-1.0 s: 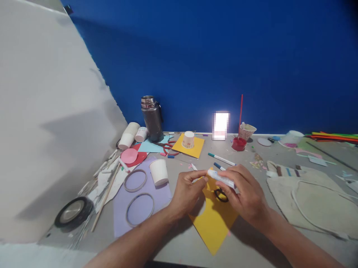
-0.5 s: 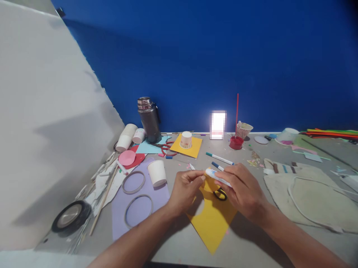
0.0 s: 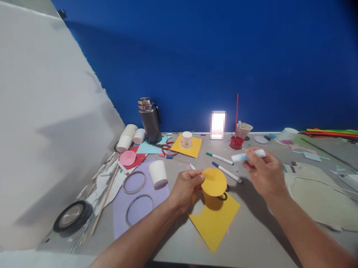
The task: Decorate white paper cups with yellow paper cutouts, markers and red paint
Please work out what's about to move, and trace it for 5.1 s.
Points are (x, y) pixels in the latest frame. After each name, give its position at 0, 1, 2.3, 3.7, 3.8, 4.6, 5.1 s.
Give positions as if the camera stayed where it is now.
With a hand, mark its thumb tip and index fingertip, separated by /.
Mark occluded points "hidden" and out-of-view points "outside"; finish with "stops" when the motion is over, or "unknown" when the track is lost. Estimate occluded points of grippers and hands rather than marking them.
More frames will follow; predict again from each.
white glue stick: (222, 176) (227, 174) (225, 175) (224, 177) (224, 178) (225, 177) (221, 184)
yellow paper circle: (214, 182) (207, 180) (210, 184) (211, 188) (211, 189) (208, 187) (209, 182)
left hand: (210, 175)/(214, 176) (204, 176)/(208, 176) (209, 177)/(211, 177) (208, 177)/(212, 179) (212, 180)/(213, 181) (211, 181)/(209, 188) (206, 178)/(211, 178)

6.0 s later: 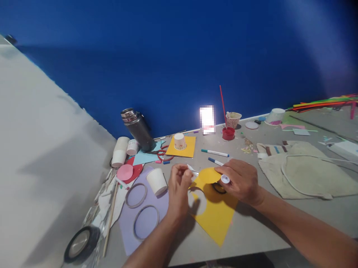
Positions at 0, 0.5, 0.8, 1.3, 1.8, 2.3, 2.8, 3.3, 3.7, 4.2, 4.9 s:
white glue stick: (225, 179) (227, 168) (225, 156) (216, 164) (222, 163) (220, 169) (208, 182) (208, 182) (211, 176) (210, 177) (206, 183)
yellow paper circle: (208, 176) (199, 175) (199, 173) (202, 175) (204, 167) (197, 180) (198, 182) (201, 178) stops
left hand: (191, 170)/(190, 170) (207, 180)/(205, 177) (207, 179)/(204, 175) (209, 181)/(206, 174) (191, 166)/(201, 168) (181, 163)/(202, 167) (185, 164)/(205, 167) (199, 174)/(205, 167) (205, 177)/(207, 168) (200, 175)/(206, 179) (199, 175)/(198, 189)
right hand: (219, 172)/(215, 173) (216, 166)/(214, 161) (220, 151)/(216, 150) (209, 174)/(206, 162) (211, 170)/(210, 160) (214, 170)/(211, 167) (205, 185)/(200, 180) (208, 184)/(201, 179) (208, 177)/(204, 172) (208, 180)/(202, 175) (210, 186)/(200, 186)

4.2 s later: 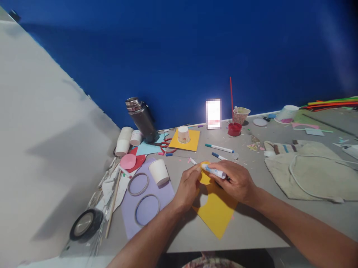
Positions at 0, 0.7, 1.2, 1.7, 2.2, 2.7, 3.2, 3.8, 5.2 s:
white glue stick: (214, 171) (209, 176) (209, 176) (207, 180) (213, 172) (213, 173) (214, 172) (210, 174) (208, 174)
left hand: (203, 168)/(210, 173) (203, 168)/(200, 182) (199, 162)/(199, 177) (198, 168)/(196, 178) (202, 168)/(205, 169) (200, 169)/(205, 169) (196, 170)/(195, 166) (201, 170)/(210, 168) (200, 174)/(207, 166)
right hand: (211, 174)/(206, 168) (213, 180)/(203, 179) (213, 179)/(204, 177) (211, 183)/(203, 183) (211, 175)/(206, 171) (213, 173)/(208, 170) (211, 173)/(208, 168) (212, 175)/(205, 172) (212, 175)/(205, 174)

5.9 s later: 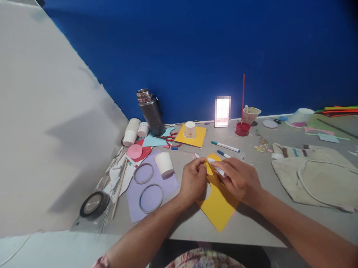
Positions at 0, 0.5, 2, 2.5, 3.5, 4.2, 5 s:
white glue stick: (217, 167) (216, 169) (219, 168) (222, 164) (236, 151) (230, 157) (234, 154)
left hand: (206, 166)/(211, 163) (210, 166)/(217, 168) (210, 166)/(218, 165) (207, 165)/(217, 165) (206, 167)/(211, 160) (204, 164)/(206, 158) (183, 149)/(185, 145)
right hand: (221, 169)/(213, 165) (220, 170)/(212, 166) (216, 170)/(213, 164) (218, 167)/(217, 161) (232, 150)/(232, 149) (217, 162)/(222, 164) (222, 158)/(226, 162)

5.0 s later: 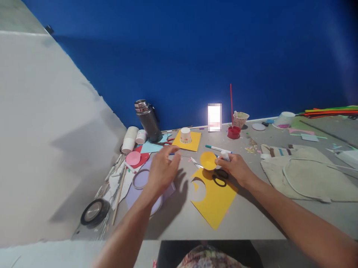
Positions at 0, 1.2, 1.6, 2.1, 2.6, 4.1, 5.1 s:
white glue stick: (225, 156) (226, 155) (226, 152) (236, 145) (238, 146) (229, 158) (229, 166)
yellow paper circle: (209, 161) (210, 157) (212, 154) (221, 145) (223, 144) (214, 152) (210, 153)
decorated white paper cup: (186, 135) (186, 135) (185, 136) (192, 131) (205, 160) (210, 166) (208, 169)
left hand: (178, 154)/(180, 150) (159, 164)/(166, 149) (186, 139)/(179, 126) (190, 133)/(190, 128) (202, 151)/(212, 159) (214, 174)/(211, 152) (216, 181)/(210, 150)
right hand: (214, 161)/(219, 164) (218, 156)/(221, 163) (219, 154)/(224, 161) (227, 147)/(231, 154) (228, 145)/(231, 152) (222, 154)/(222, 155) (221, 159)/(218, 160)

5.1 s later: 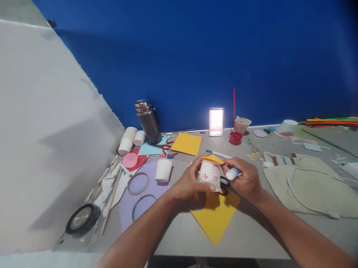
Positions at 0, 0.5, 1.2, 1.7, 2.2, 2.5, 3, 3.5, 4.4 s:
white glue stick: (232, 173) (233, 173) (227, 157) (230, 167) (230, 164) (229, 161) (232, 165) (229, 168) (235, 163)
decorated white paper cup: (210, 176) (209, 176) (206, 169) (207, 171) (213, 177) (214, 179) (209, 173) (210, 176) (213, 180)
left hand: (219, 190)/(212, 155) (220, 190)/(213, 157) (214, 182)/(208, 161) (205, 181)/(210, 164) (206, 186)/(217, 173) (207, 187)/(218, 171) (211, 184)/(213, 165) (210, 187)/(216, 170) (215, 193)/(220, 171)
right hand: (224, 165)/(220, 167) (223, 165)/(218, 158) (225, 162)/(225, 156) (224, 166)/(225, 167) (222, 161)/(224, 164) (223, 155)/(227, 160) (227, 158)/(230, 163) (222, 166)/(223, 168) (231, 159)/(232, 163)

